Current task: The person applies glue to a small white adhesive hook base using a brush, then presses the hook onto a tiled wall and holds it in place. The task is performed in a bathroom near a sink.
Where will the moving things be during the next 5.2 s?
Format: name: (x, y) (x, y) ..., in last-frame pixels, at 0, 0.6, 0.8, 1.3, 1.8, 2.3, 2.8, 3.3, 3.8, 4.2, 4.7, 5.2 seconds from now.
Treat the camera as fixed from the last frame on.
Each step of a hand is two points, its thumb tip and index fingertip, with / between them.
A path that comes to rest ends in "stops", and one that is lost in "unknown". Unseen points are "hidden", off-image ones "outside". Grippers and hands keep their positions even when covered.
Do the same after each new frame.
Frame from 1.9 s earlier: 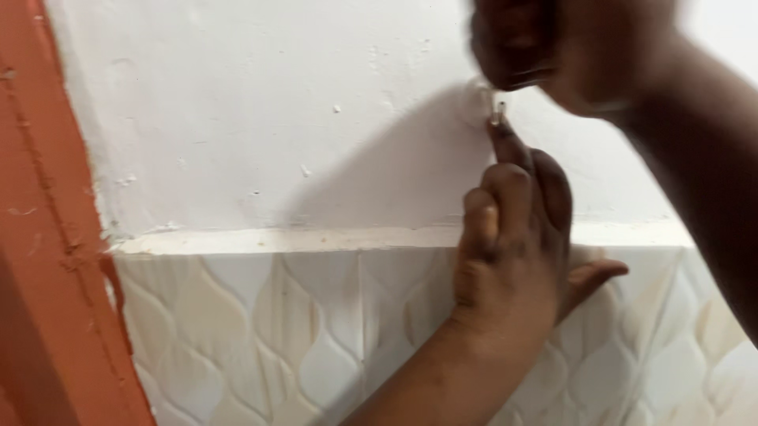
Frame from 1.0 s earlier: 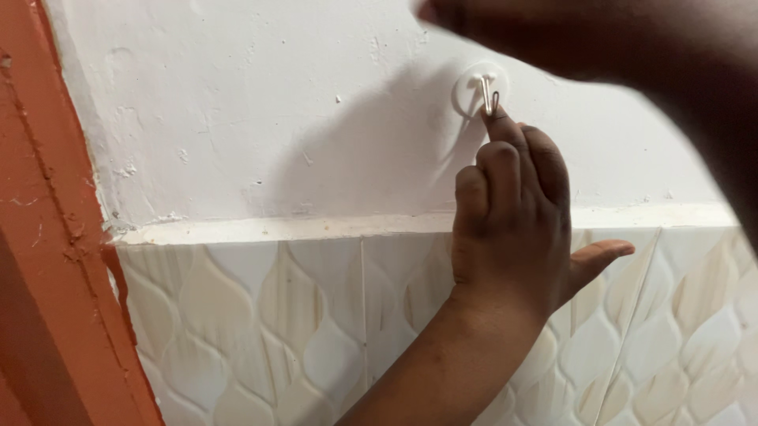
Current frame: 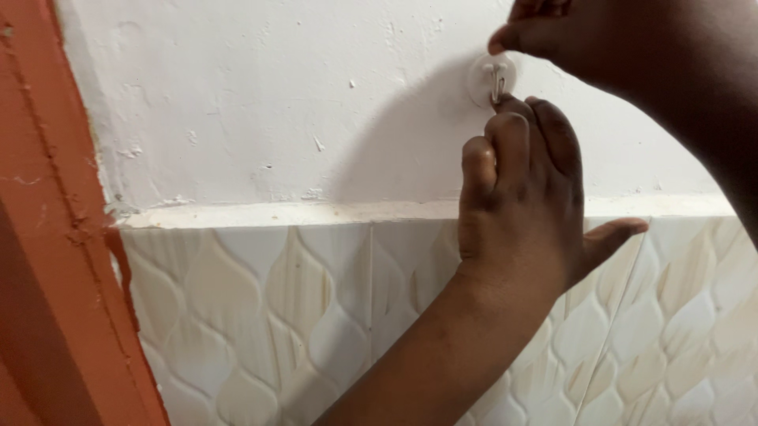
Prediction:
left hand: (629, 224)/(522, 110) (632, 229)/(525, 107) (627, 236)/(522, 113) (614, 241)/(522, 122) (557, 234)/(497, 122) (563, 234)/(498, 121) (523, 208)/(483, 108) (486, 172)/(468, 70) (477, 196)/(458, 89) (459, 179)/(451, 78) (468, 170)/(449, 95) (462, 155)/(454, 76)
right hand: (492, 47)/(523, 30) (503, 54)/(526, 29) (507, 57)/(526, 39) (502, 54)/(519, 41) (494, 54)/(509, 45) (495, 75)/(501, 63) (507, 64)/(510, 63) (515, 68)/(513, 67) (513, 71)/(508, 64) (518, 72)/(512, 69) (519, 78)/(514, 72) (513, 70)/(511, 63)

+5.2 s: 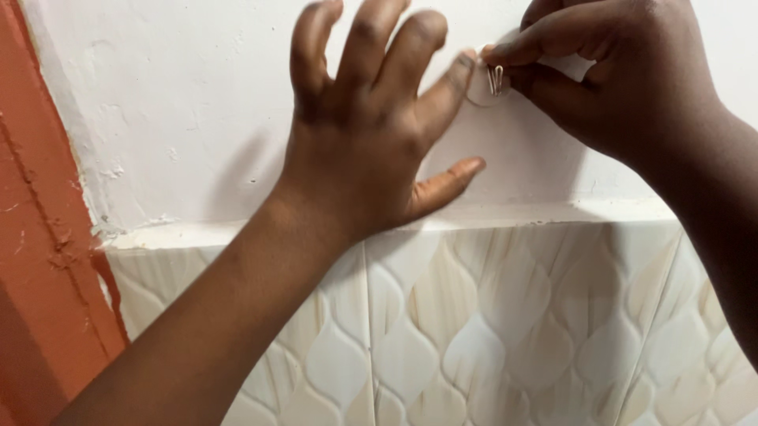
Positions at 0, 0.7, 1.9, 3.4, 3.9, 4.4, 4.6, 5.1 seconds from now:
left hand: (459, 164)/(444, 78) (472, 185)/(438, 100) (484, 188)/(444, 117) (475, 177)/(454, 108) (482, 187)/(461, 104) (477, 191)/(469, 103) (478, 191)/(474, 102) (484, 188)/(466, 103)
right hand: (511, 66)/(507, 59) (515, 76)/(516, 49) (521, 76)/(521, 59) (516, 79)/(523, 67) (531, 83)/(526, 61) (533, 97)/(532, 77) (535, 101)/(530, 84) (546, 102)/(528, 88)

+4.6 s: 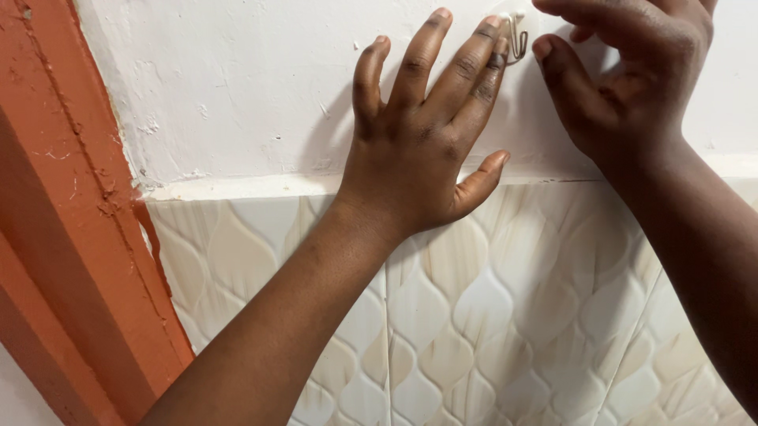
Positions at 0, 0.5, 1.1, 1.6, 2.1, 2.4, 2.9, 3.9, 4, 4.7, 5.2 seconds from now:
left hand: (493, 149)/(492, 59) (500, 147)/(485, 60) (497, 146)/(482, 64) (500, 147)/(486, 54) (501, 144)/(473, 66) (509, 140)/(472, 65) (503, 140)/(480, 55) (482, 135)/(479, 72) (482, 135)/(480, 72) (478, 123)/(490, 56) (475, 131)/(492, 62)
right hand: (554, 58)/(550, 39) (565, 58)/(547, 44) (570, 61)/(548, 38) (557, 62)/(552, 44) (556, 63)/(558, 34) (546, 52)/(552, 10) (534, 40)/(531, 6) (542, 45)/(544, 11) unknown

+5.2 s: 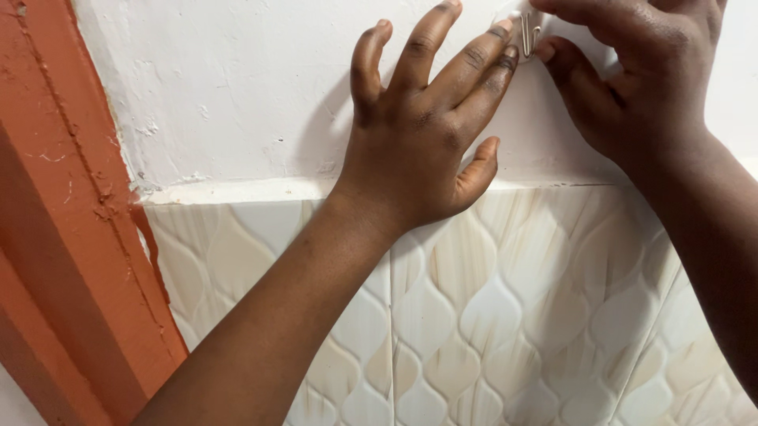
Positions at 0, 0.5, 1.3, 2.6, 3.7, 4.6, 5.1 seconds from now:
small white adhesive hook: (526, 33) (530, 30) (529, 35) (523, 32) hidden hidden outside
left hand: (481, 135)/(499, 63) (486, 135)/(498, 68) (489, 136)/(504, 65) (495, 156)/(492, 137) (491, 151)/(487, 146) outside outside
right hand: (566, 61)/(564, 45) (572, 66)/(569, 57) (582, 79)/(576, 77) (575, 114)/(569, 111) (600, 133)/(555, 134) (723, 373)/(714, 397) outside

